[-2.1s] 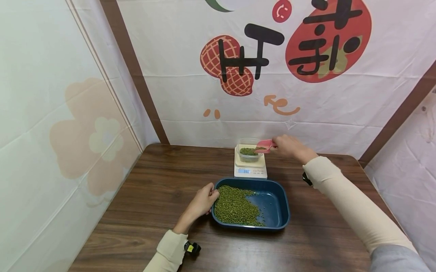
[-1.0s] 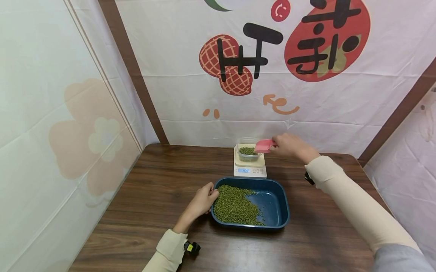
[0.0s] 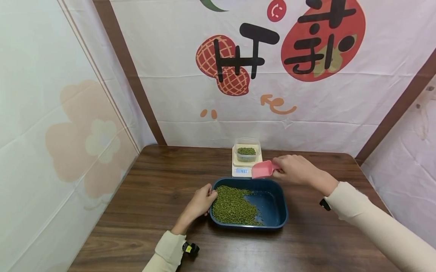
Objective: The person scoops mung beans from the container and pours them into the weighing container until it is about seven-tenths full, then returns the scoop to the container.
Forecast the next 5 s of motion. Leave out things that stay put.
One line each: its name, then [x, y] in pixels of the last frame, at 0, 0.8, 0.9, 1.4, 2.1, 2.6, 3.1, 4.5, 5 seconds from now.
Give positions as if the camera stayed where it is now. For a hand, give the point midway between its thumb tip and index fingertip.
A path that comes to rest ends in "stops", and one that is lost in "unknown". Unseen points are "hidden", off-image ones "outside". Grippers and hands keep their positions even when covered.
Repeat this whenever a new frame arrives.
pink plastic scoop: [264, 169] [273, 196] [273, 198] [272, 203] [265, 203] [259, 203] [254, 202] [245, 201] [241, 202]
right hand: [267, 172] [275, 194] [275, 196] [272, 201] [265, 202] [260, 203] [255, 203] [243, 202] [238, 203]

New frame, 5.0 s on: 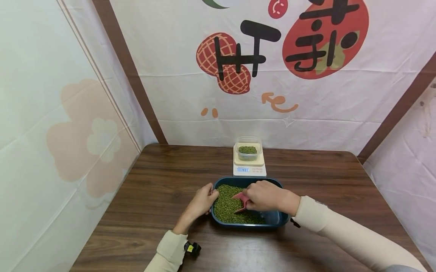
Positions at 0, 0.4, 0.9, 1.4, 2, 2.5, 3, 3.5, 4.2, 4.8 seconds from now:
pink plastic scoop: [243, 201] [240, 202] [236, 203] [233, 204] [233, 205] [235, 204] [237, 202] [239, 200] [241, 193] [243, 186]
right hand: [239, 202] [237, 203] [231, 206] [229, 206] [230, 207] [234, 205] [240, 202] [243, 201] [247, 194] [250, 188]

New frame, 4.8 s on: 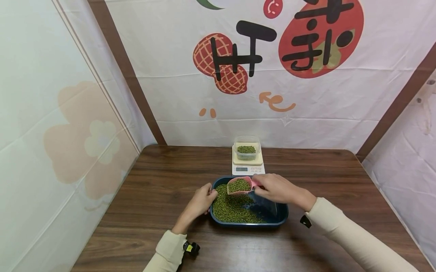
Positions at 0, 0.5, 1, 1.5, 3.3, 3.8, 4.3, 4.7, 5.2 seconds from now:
pink plastic scoop: [241, 185] [242, 179] [243, 172] [245, 166] [257, 147] stops
right hand: [248, 188] [248, 182] [247, 175] [249, 170] [259, 153] [259, 150] stops

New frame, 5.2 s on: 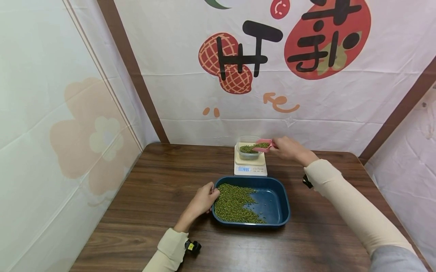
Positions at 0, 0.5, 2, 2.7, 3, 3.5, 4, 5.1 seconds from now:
pink plastic scoop: [263, 146] [263, 145] [264, 144] [263, 145] [263, 148] [261, 153] [260, 168] [266, 189]
right hand: [262, 149] [263, 147] [264, 147] [262, 149] [263, 151] [263, 156] [264, 170] [270, 191]

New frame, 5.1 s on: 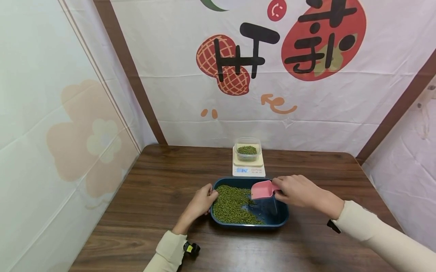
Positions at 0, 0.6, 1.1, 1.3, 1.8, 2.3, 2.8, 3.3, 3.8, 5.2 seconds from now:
pink plastic scoop: [264, 190] [271, 199] [274, 204] [276, 205] [272, 208] [269, 209] [263, 209] [256, 208] [252, 208] [241, 208]
right hand: [268, 192] [274, 200] [275, 202] [275, 203] [272, 206] [270, 209] [264, 209] [257, 209] [252, 209] [239, 210]

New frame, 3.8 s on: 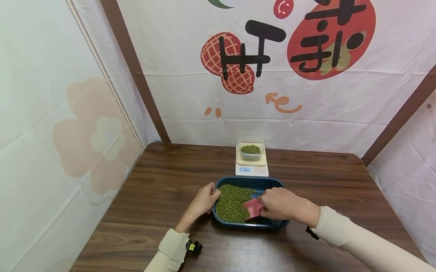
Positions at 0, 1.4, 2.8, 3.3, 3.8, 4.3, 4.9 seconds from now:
pink plastic scoop: [255, 208] [243, 208] [233, 208] [232, 209] [232, 209] [234, 205] [237, 200]
right hand: [255, 209] [242, 210] [233, 210] [233, 211] [235, 210] [239, 207] [242, 202]

